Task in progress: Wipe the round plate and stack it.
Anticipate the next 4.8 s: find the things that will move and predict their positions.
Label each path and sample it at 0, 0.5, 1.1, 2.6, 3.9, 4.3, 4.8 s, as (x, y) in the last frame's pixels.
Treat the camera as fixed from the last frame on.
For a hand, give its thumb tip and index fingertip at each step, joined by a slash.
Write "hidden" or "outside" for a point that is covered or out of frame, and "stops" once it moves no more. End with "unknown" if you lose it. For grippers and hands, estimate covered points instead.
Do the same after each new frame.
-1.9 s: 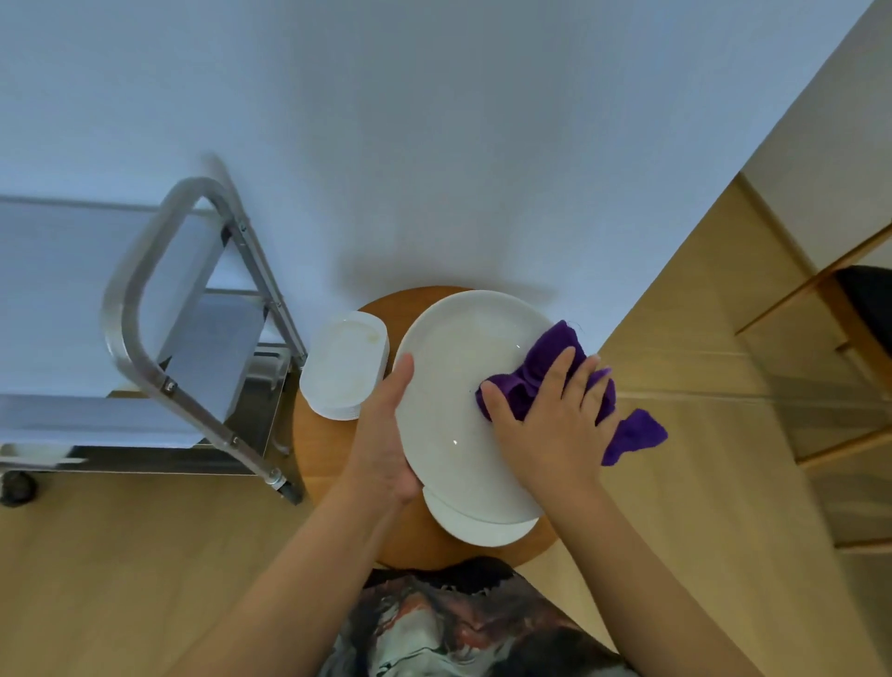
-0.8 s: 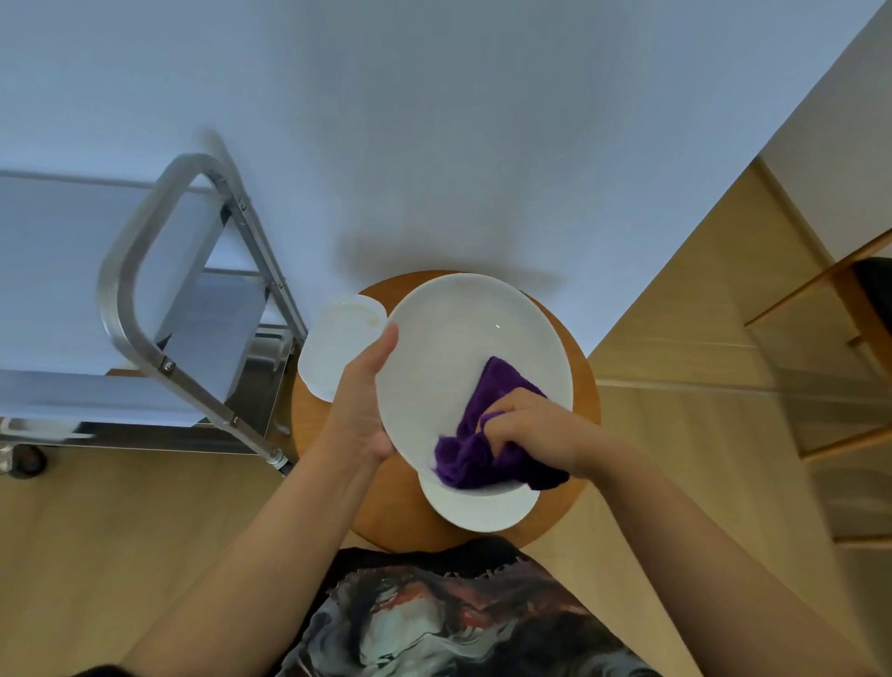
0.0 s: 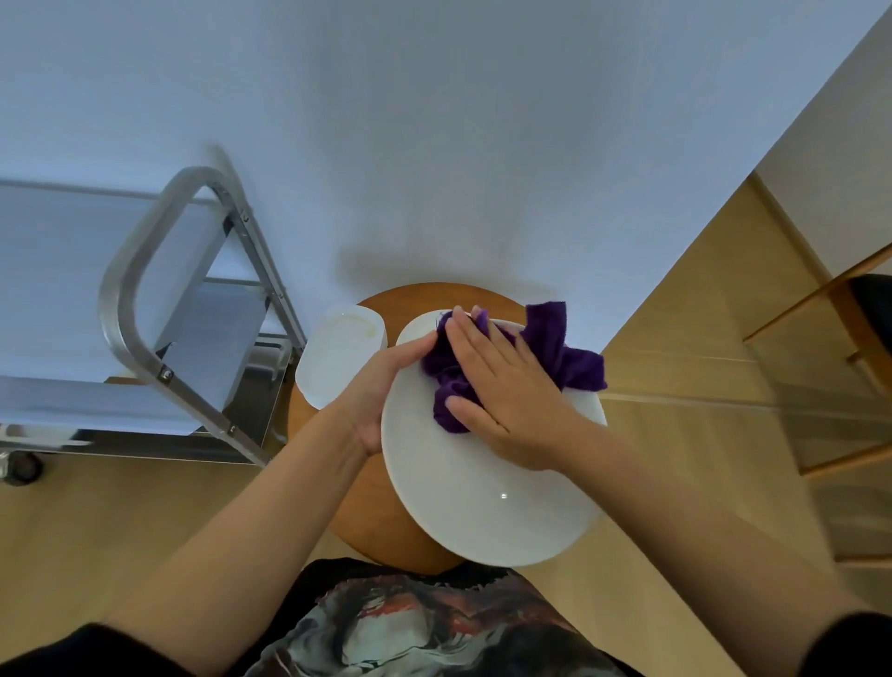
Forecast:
purple cloth: (513, 357) (490, 353) (547, 370) (530, 426) (542, 443) (529, 505) (503, 512)
round white plate: (493, 444) (487, 454) (469, 380) (490, 336) (465, 346) (462, 391) (476, 357)
left hand: (440, 334)/(474, 346) (442, 349)/(466, 355) (406, 360)/(418, 332) (444, 337)/(441, 317) (398, 330)/(400, 322) (393, 294)/(430, 303) (381, 272)/(412, 306)
right hand: (445, 387)/(446, 311) (448, 382)/(451, 321) (509, 346)/(535, 337) (521, 385)/(548, 373) (549, 385)/(541, 381) (502, 444)/(488, 449) (485, 418)/(456, 438)

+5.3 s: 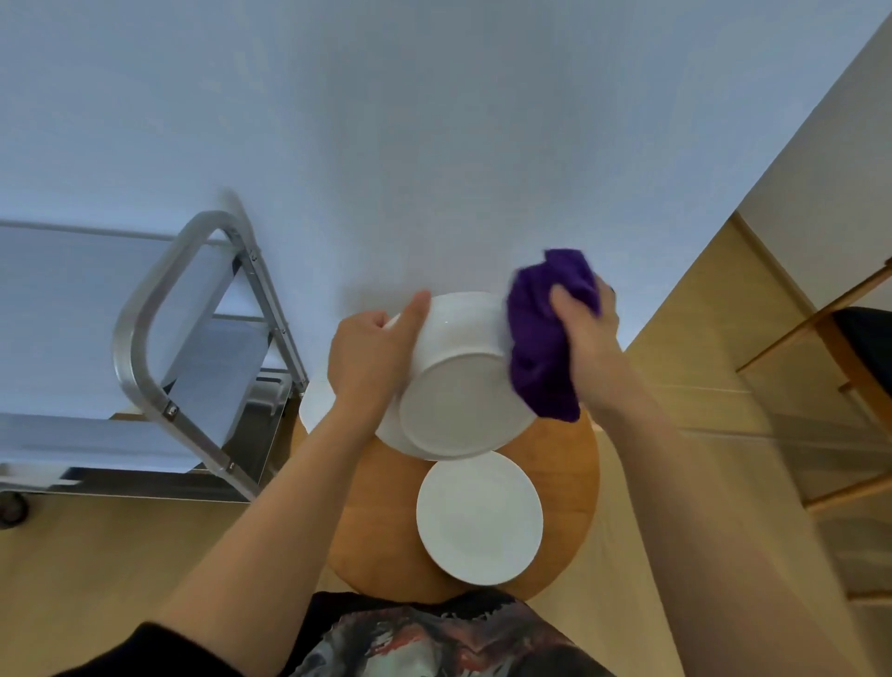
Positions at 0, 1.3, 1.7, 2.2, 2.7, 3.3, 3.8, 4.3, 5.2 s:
purple cloth: (544, 335) (605, 392) (577, 381) (602, 387) (511, 403) (496, 344) (527, 429) (583, 484) (563, 526)
round white plate: (463, 377) (488, 374) (484, 341) (496, 358) (468, 326) (457, 355) (459, 389) (492, 441) (474, 514)
left hand: (421, 288)/(386, 342) (406, 294)/(436, 341) (432, 285)/(431, 296) (430, 307)/(448, 311) (443, 298)/(447, 312) (455, 318)/(458, 328) (433, 346)/(440, 346) (508, 468)/(476, 501) (501, 578)/(505, 539)
right hand: (551, 289)/(554, 268) (580, 314)/(545, 321) (567, 310)/(558, 305) (575, 320)/(569, 311) (551, 337)/(531, 359) (481, 307)/(465, 299) (515, 418)/(503, 396) (587, 439)/(580, 458) (561, 484)/(563, 497)

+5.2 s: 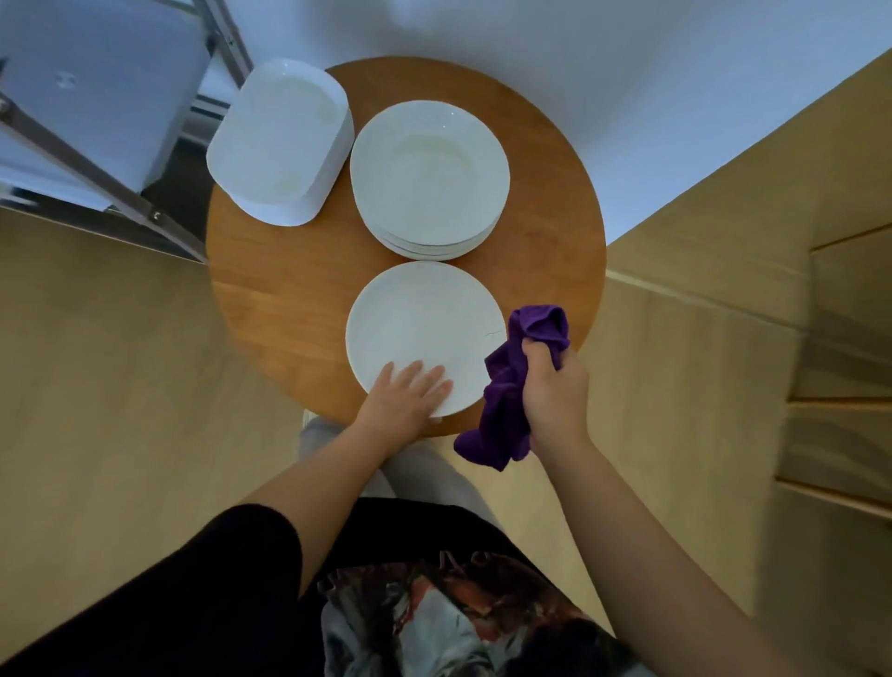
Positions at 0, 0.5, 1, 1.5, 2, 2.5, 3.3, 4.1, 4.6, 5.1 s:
purple cloth: (510, 387) (499, 366) (459, 293) (431, 305) (450, 330) (508, 360) (460, 132) (315, 171) (468, 194) (429, 107)
round white plate: (429, 173) (429, 173) (429, 173) (427, 170) (448, 196) (424, 226) (376, 162) (391, 118) (389, 204) (358, 278)
left hand: (431, 411)/(449, 373) (436, 370)/(430, 335) (373, 189)/(347, 223) (363, 174)/(363, 188) (358, 197)/(370, 201) (341, 87)/(367, 122) (230, 39)/(280, 34) outside/(298, 39) (280, 25)/(323, 72) (268, 117)/(346, 111)
right hand: (527, 337)/(522, 355) (517, 317)/(513, 331) (487, 243)/(475, 256) (473, 264)/(463, 269) (477, 260)/(487, 261) (514, 274)/(514, 261) (424, 158)/(507, 68) (281, 195)/(246, 93) (476, 205)/(476, 144) (408, 163)/outside

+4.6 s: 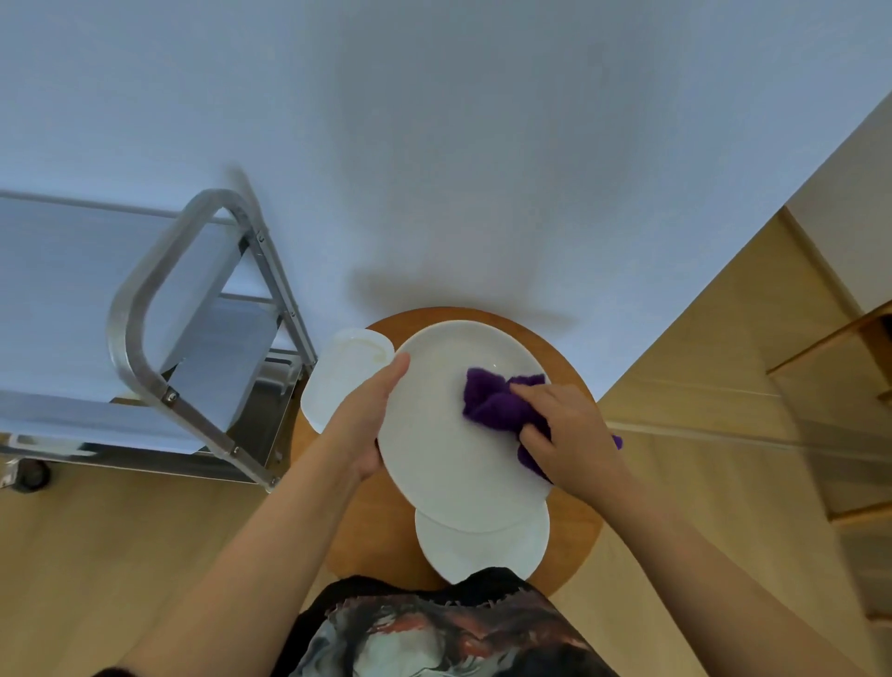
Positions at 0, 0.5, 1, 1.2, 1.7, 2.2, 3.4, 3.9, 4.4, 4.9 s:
purple cloth: (513, 410) (496, 381) (546, 368) (537, 405) (564, 385) (544, 370) (563, 399) (534, 469) (554, 296) (514, 336)
round white plate: (468, 426) (467, 478) (470, 409) (458, 383) (473, 356) (475, 331) (487, 341) (467, 358) (454, 338) (450, 368)
left hand: (411, 353)/(422, 362) (422, 403)/(448, 386) (411, 378)/(429, 352) (400, 371)/(404, 340) (412, 307)/(414, 306) (407, 317)/(404, 315) (370, 276)/(409, 283) (400, 284)/(414, 296) (402, 244)/(375, 304) (437, 273)/(396, 322)
right hand: (521, 417)/(510, 382) (489, 409)/(448, 317) (509, 352)/(532, 325) (515, 367)/(538, 349) (535, 359)/(553, 348) (531, 347)/(558, 332) (527, 383)/(528, 380) (457, 465)/(444, 453) (534, 292)/(535, 252) (476, 387)/(515, 243)

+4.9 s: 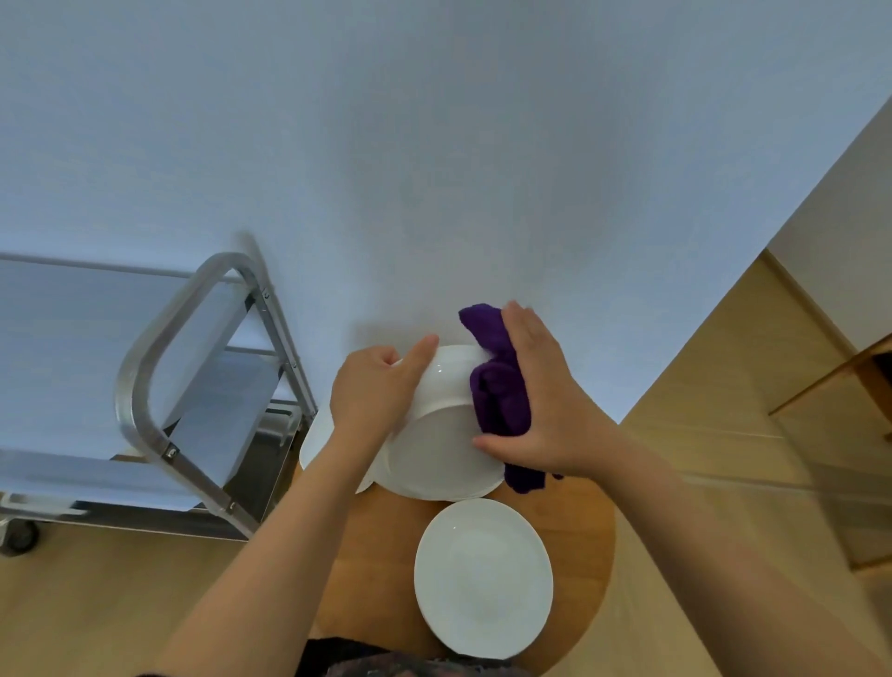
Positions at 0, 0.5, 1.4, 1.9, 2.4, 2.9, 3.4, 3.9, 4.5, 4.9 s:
purple cloth: (502, 391) (521, 393) (560, 373) (600, 388) (575, 404) (561, 374) (477, 416) (553, 471) (601, 570) (587, 588)
round white plate: (443, 422) (457, 419) (477, 401) (500, 371) (491, 370) (499, 369) (458, 383) (480, 450) (488, 556) (483, 574)
left hand: (428, 332)/(391, 379) (435, 332)/(396, 386) (470, 294)/(421, 337) (409, 312)/(446, 337) (426, 316)/(445, 324) (467, 329)/(477, 347) (405, 334)/(415, 350) (434, 397)/(439, 404) (532, 581)/(501, 584) (534, 644)/(522, 622)
right hand: (467, 441)/(499, 305) (488, 427)/(497, 325) (530, 350)/(546, 303) (593, 341)/(582, 329) (571, 360)/(591, 356) (532, 333)/(583, 294) (466, 455)/(444, 401) (555, 513)/(541, 454) (610, 541)/(604, 531) (584, 560)/(573, 528)

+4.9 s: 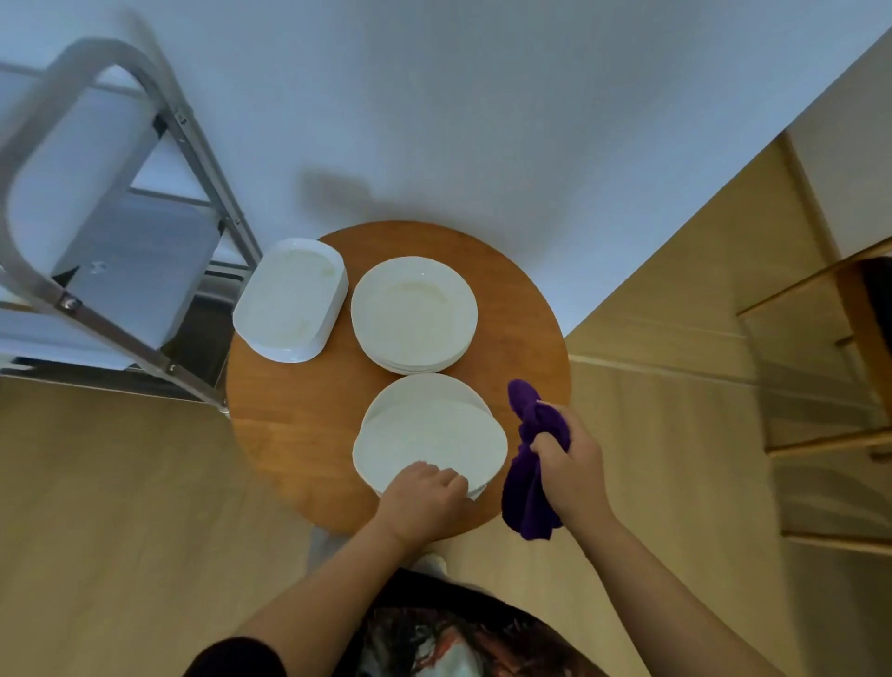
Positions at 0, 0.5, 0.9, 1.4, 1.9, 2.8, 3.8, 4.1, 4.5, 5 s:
purple cloth: (530, 463) (513, 477) (496, 456) (446, 399) (444, 399) (531, 404) (451, 319) (430, 360) (489, 376) (437, 336)
round white plate: (429, 444) (429, 445) (425, 470) stops
round white plate: (414, 311) (414, 311) (414, 311) (414, 311) (347, 175) hidden hidden hidden hidden hidden
left hand: (471, 507)/(462, 488) (455, 509)/(450, 462) (437, 434)/(427, 413) (374, 331)/(362, 362) (364, 318)/(370, 321) (371, 276)/(383, 291) (340, 247)/(383, 267) (318, 253)/(352, 296) (309, 240)/(347, 277) (349, 228)/(380, 268)
right hand: (531, 437)/(524, 406) (511, 452)/(500, 430) (498, 431)/(489, 413) (453, 381)/(446, 365) (464, 377)/(467, 366) (523, 362)/(533, 342) (357, 312)/(371, 241) (334, 383)/(326, 335) (417, 409)/(432, 419) (347, 379)/(341, 291)

